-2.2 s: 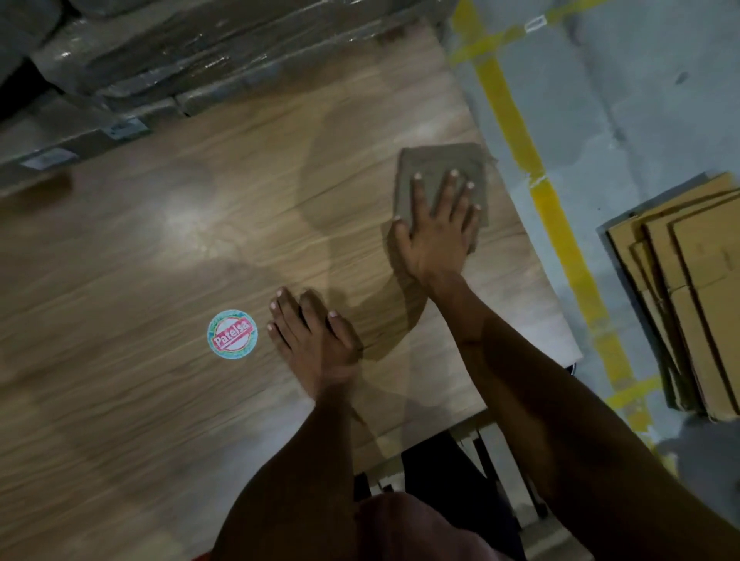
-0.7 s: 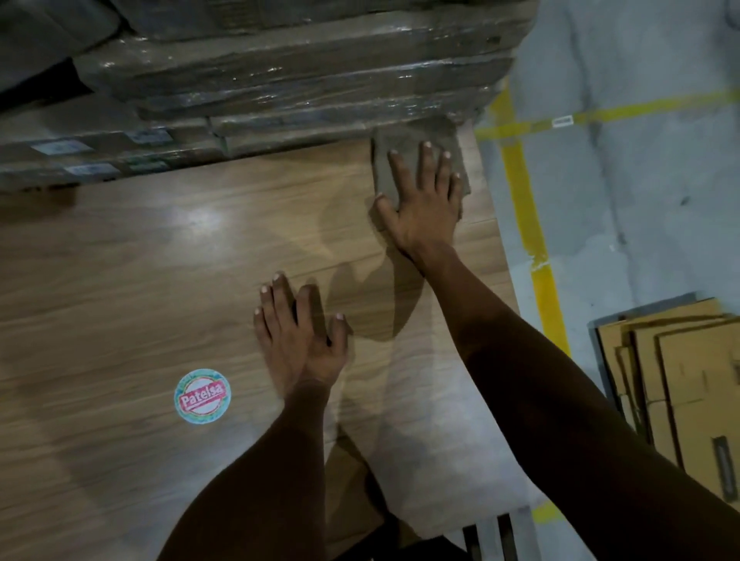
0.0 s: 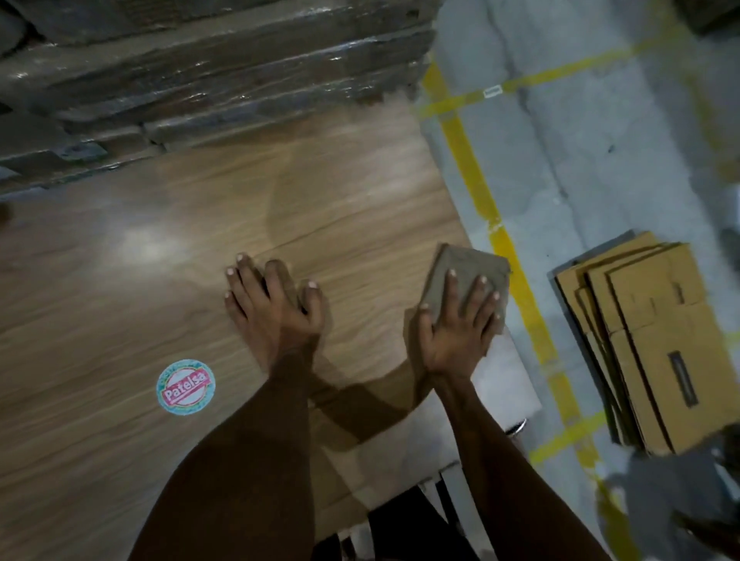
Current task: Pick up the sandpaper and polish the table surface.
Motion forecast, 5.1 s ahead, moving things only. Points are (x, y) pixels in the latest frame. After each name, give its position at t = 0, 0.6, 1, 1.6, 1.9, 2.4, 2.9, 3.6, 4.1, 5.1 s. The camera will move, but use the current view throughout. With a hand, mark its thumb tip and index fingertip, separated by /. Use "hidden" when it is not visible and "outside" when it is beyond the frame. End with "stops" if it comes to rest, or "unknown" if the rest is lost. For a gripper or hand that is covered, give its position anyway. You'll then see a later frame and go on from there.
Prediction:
folded gray-brown sandpaper: (465, 289) (405, 437) (302, 497) outside outside outside (230, 461) (449, 329) (461, 294) (33, 466)
left hand: (307, 288)/(269, 266) (299, 369)/(286, 345) (163, 558)/(166, 528) outside outside outside (250, 453)/(229, 416) (317, 404)/(313, 376) (124, 461)/(89, 427) outside
right hand: (428, 309)/(453, 279) (363, 461)/(390, 415) (261, 547)/(278, 488) outside outside outside (341, 488)/(354, 459) (447, 343)/(473, 318) (456, 305)/(487, 290) (6, 500)/(70, 443)

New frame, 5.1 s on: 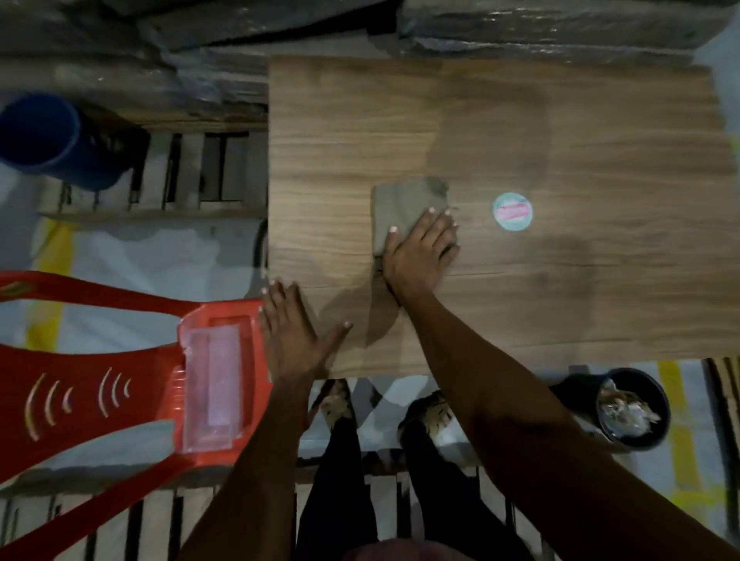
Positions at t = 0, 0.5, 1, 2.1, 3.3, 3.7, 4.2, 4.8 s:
folded gray-brown sandpaper: (413, 219) (295, 207) (414, 171) (714, 151) (320, 98) (316, 91) (483, 77) (682, 87)
right hand: (395, 231)/(432, 217) (270, 221)/(316, 193) (400, 186)/(409, 155) (693, 149)/(717, 142) (300, 103)/(320, 81) (299, 95)/(313, 69) (472, 78)/(482, 56) (664, 88)/(680, 74)

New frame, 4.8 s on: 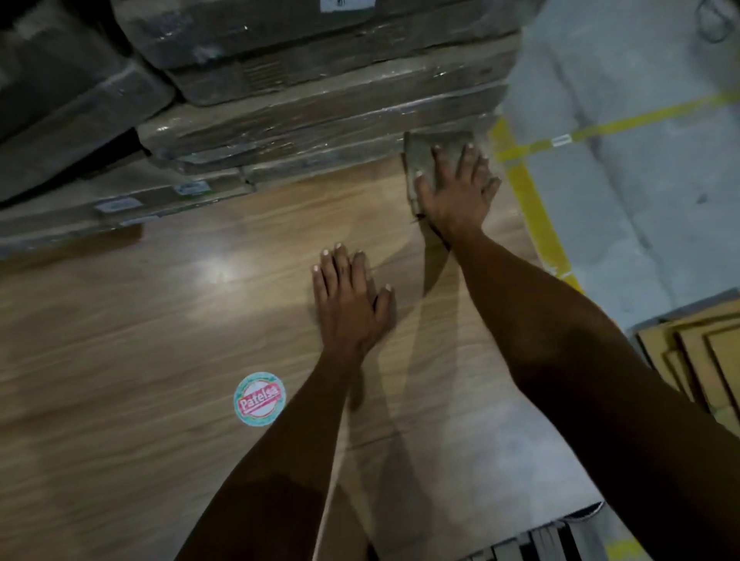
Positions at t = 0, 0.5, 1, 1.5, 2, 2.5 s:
folded gray-brown sandpaper: (445, 170) (442, 294) outside outside outside outside
left hand: (384, 288)/(357, 259) (351, 374)/(343, 349) outside outside outside outside
right hand: (423, 179)/(442, 154) (426, 306)/(441, 287) outside outside outside outside

